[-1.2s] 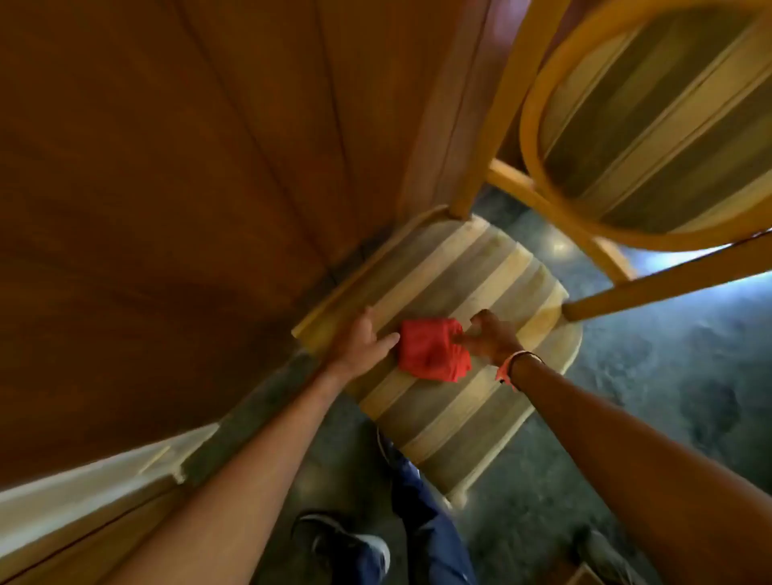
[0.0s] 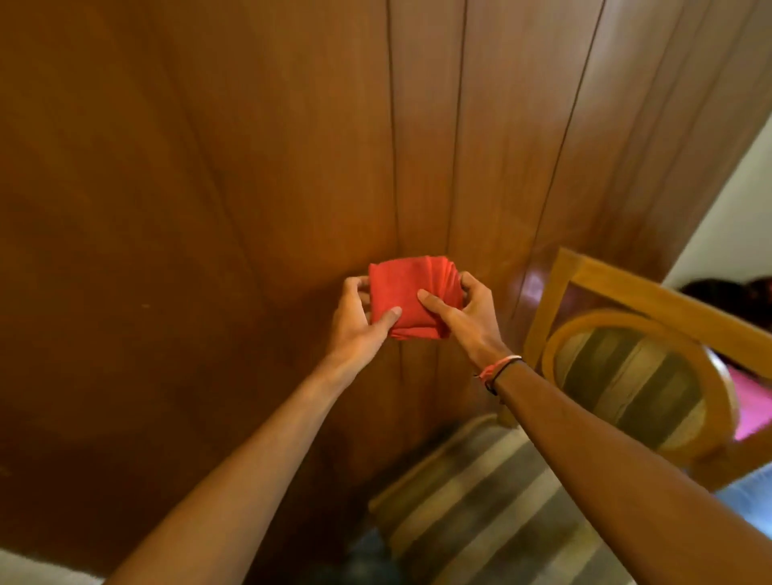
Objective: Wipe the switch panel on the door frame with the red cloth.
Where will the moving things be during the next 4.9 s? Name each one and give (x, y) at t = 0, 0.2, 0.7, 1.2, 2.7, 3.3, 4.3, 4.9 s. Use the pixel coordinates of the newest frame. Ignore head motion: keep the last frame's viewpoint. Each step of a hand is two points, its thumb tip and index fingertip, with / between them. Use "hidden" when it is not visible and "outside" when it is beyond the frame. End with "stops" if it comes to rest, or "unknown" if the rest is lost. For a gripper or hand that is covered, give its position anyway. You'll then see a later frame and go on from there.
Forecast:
folded red cloth: (414, 296) (332, 211) outside hidden hidden hidden hidden hidden
left hand: (400, 305)/(373, 278) (317, 228)/(279, 194) unknown
right hand: (419, 297)/(435, 287) (345, 211)/(368, 203) outside unknown

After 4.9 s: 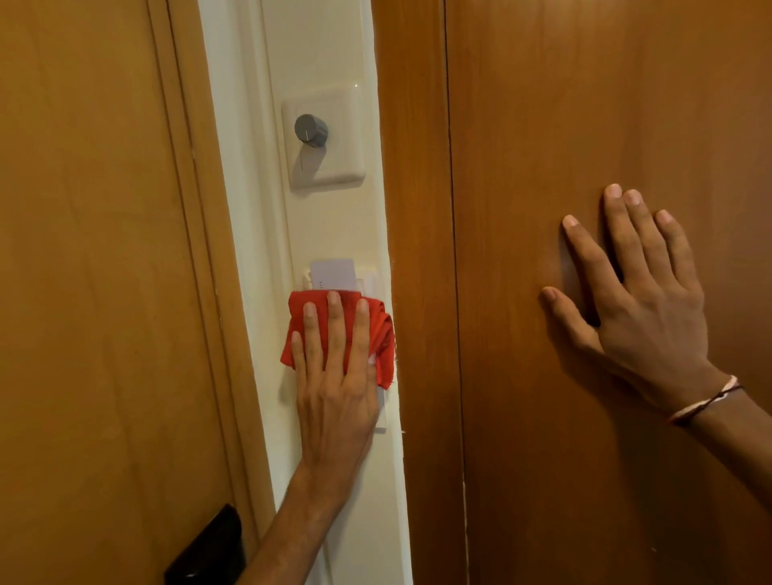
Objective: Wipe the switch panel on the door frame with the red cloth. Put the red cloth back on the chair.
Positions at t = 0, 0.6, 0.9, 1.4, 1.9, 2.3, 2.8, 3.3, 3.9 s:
folded red cloth: (339, 337) (334, 317) (335, 323) (337, 343) (343, 349) (345, 369) (340, 372) (520, 405) outside
left hand: (378, 367)/(350, 313) (371, 326)/(337, 285) (369, 335)/(338, 290) (376, 361)/(349, 312) (380, 366)/(353, 320) (351, 366)/(323, 313) (327, 354)/(294, 330) (485, 396)/(453, 365) outside
right hand: (552, 284)/(585, 208) (550, 284)/(583, 206) (551, 285)/(584, 207) (551, 284)/(584, 209) (551, 285)/(586, 210) (530, 289)/(559, 227) (344, 363)/(375, 347) (539, 395)/(550, 385) outside

